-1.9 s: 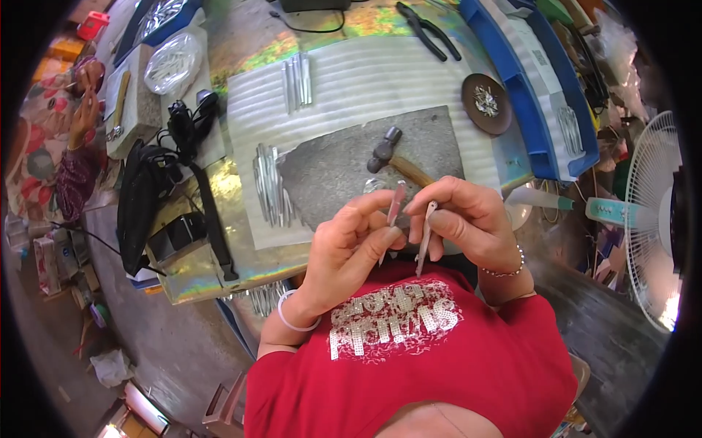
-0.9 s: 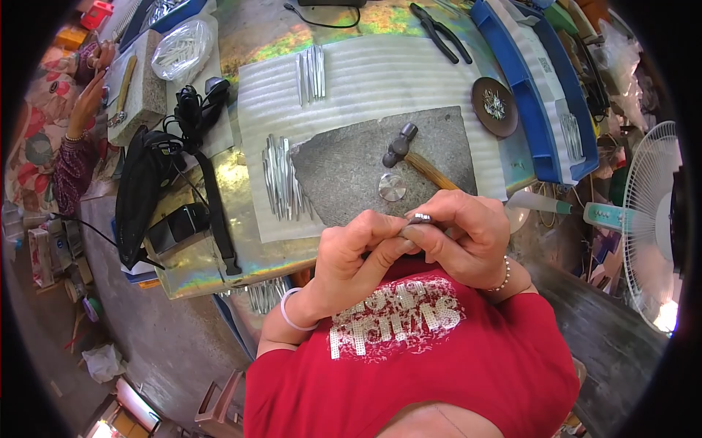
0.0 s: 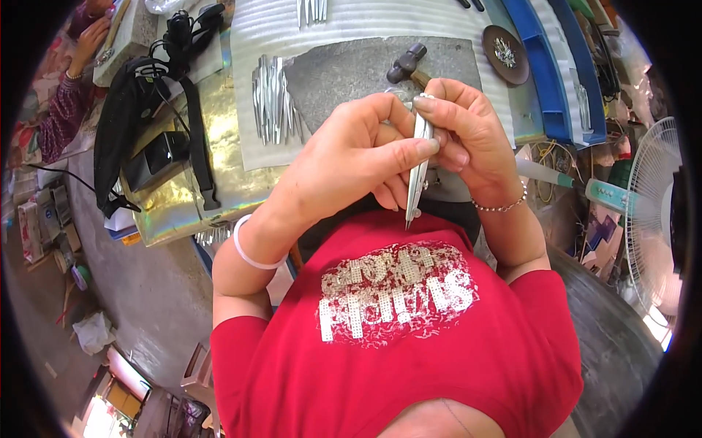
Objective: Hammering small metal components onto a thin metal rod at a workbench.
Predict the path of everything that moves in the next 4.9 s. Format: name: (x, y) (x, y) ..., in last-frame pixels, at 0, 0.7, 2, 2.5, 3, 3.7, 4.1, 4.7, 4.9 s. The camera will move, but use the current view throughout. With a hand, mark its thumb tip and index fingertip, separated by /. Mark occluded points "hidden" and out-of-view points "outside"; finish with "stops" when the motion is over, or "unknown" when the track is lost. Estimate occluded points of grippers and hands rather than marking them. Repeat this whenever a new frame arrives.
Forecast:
ball-peen hammer with wooden handle: (419, 77) (419, 77) (466, 101) (473, 129) (466, 119) (488, 120) (505, 132) (471, 96) (446, 87)
thin silver metal rod: (415, 164) (418, 176) (356, 96) (355, 98) (359, 96) (397, 119) (398, 109) (347, 82) (346, 78)
thin silver pointed rod with knob: (423, 168) (425, 180) (494, 91) stops
left hand: (433, 142)/(407, 143) (431, 167)/(416, 163) (385, 110)/(385, 108) (381, 106)/(382, 107) (385, 105)/(386, 107) (390, 123)/(400, 111) (395, 118)/(403, 111) (385, 96)/(391, 98) (371, 88)/(387, 92)
right hand: (428, 99)/(437, 115) (431, 119)/(436, 137) (474, 131)/(474, 111) (481, 160)/(477, 137) (473, 153)/(466, 129) (499, 163)/(494, 106) (516, 175)/(519, 121) (490, 135)/(485, 91) (466, 121)/(459, 90)

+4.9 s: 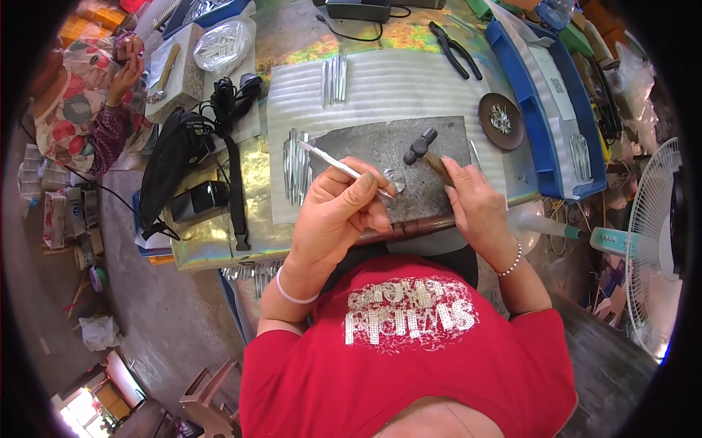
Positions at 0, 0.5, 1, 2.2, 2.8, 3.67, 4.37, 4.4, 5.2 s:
thin silver metal rod: (346, 169) (342, 179) (350, 213) (450, 197) (434, 198) (429, 201) (437, 208) (437, 207) (330, 207)
thin silver pointed rod with knob: (476, 155) (476, 155) (493, 179) (464, 193) (445, 193) (436, 204) (444, 211) (444, 210) hidden
left hand: (362, 177)/(374, 178) (359, 188)/(364, 177) (353, 221)/(364, 211) (446, 214)/(446, 200) (431, 217)/(426, 209) (445, 181)/(431, 181) (457, 189)/(442, 189) (457, 189)/(443, 189) (351, 206)/(348, 198)
right hand: (454, 190)/(448, 164) (481, 161)/(485, 152) (493, 182)/(497, 173) (460, 201)/(460, 190) (436, 201)/(442, 192) (440, 149)/(443, 162) (456, 157)/(459, 171) (458, 157)/(460, 170) (480, 151)/(484, 145)

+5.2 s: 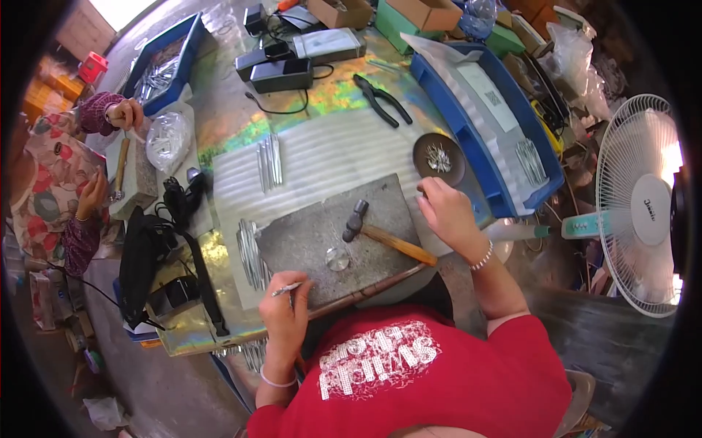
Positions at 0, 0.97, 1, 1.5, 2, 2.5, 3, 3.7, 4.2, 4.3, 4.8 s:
ball-peen hammer with wooden handle: (384, 238) (383, 245) (382, 246) (391, 236) (389, 242) (389, 242) (391, 240) (392, 237) (396, 280) (394, 277) (397, 245)
thin silver metal rod: (287, 289) (277, 271) (277, 272) (292, 262) (308, 269) (308, 267) (314, 264) (348, 275) (348, 267) (348, 267) (301, 257)
left hand: (307, 284)/(302, 278) (303, 274)/(299, 265) (304, 274)/(300, 266) (317, 266)/(316, 258) (328, 268)/(329, 260) (328, 266)/(330, 260) (331, 262)/(332, 262) (337, 270)/(343, 261) (340, 270)/(344, 261) (339, 270)/(343, 260) (328, 264)/(334, 262)
right hand: (422, 199)/(425, 191) (381, 261)/(381, 246) (379, 261)/(380, 249) (382, 254)/(382, 247) (381, 257)/(381, 250) (380, 257)/(382, 249) (380, 256)/(382, 248) (386, 261)/(385, 232) (407, 300)/(378, 266) (407, 302)/(378, 265) (412, 264)/(393, 231)

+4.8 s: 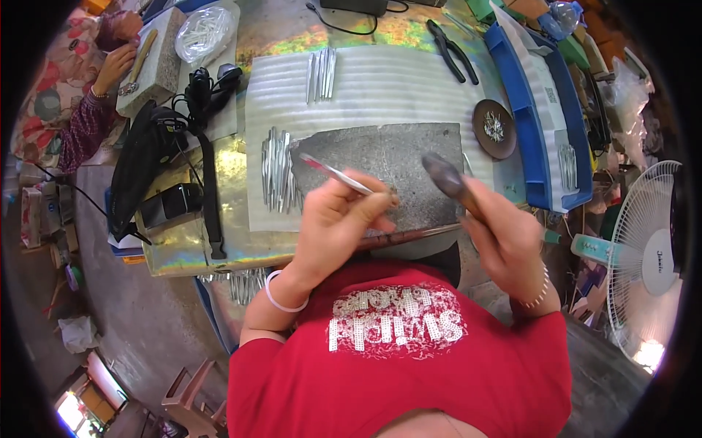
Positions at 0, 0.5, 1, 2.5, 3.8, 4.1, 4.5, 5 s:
ball-peen hammer with wooden handle: (463, 195) (424, 171) stops
thin silver metal rod: (348, 181) (353, 194) (400, 219) (386, 232) (352, 210) (378, 212) (398, 199) (409, 203)
thin silver pointed rod with knob: (468, 168) (468, 168) (468, 168) (468, 168) (493, 168) (455, 214) (416, 192) (423, 200)
left hand: (378, 196)/(386, 196) (360, 192)/(366, 188) (368, 217)/(376, 209) (386, 238)/(388, 229) (346, 189)/(353, 175) (378, 208)/(383, 189) (394, 209)/(393, 200) (402, 223)/(399, 212)
right hand: (470, 221)/(468, 178) (404, 230)/(407, 189) (419, 203)/(426, 196) (385, 206)/(377, 204) (497, 168)/(499, 161) (458, 202)/(452, 191) (409, 201)/(410, 191) (410, 209)/(418, 197)

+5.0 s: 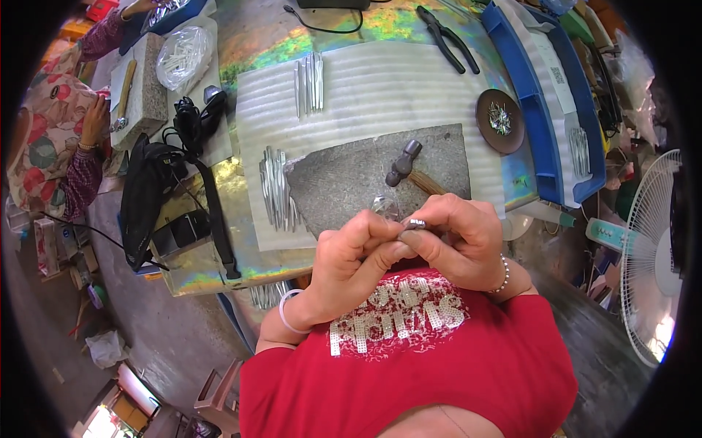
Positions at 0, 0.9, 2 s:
thin silver metal rod: (408, 226) (396, 245) (456, 278)
thin silver pointed rod with knob: (420, 226) (410, 236) hidden
left hand: (401, 246)/(397, 236) (416, 212)/(403, 228) (488, 265)/(452, 270)
right hand: (407, 237)/(414, 223) (405, 178)/(413, 194) unknown

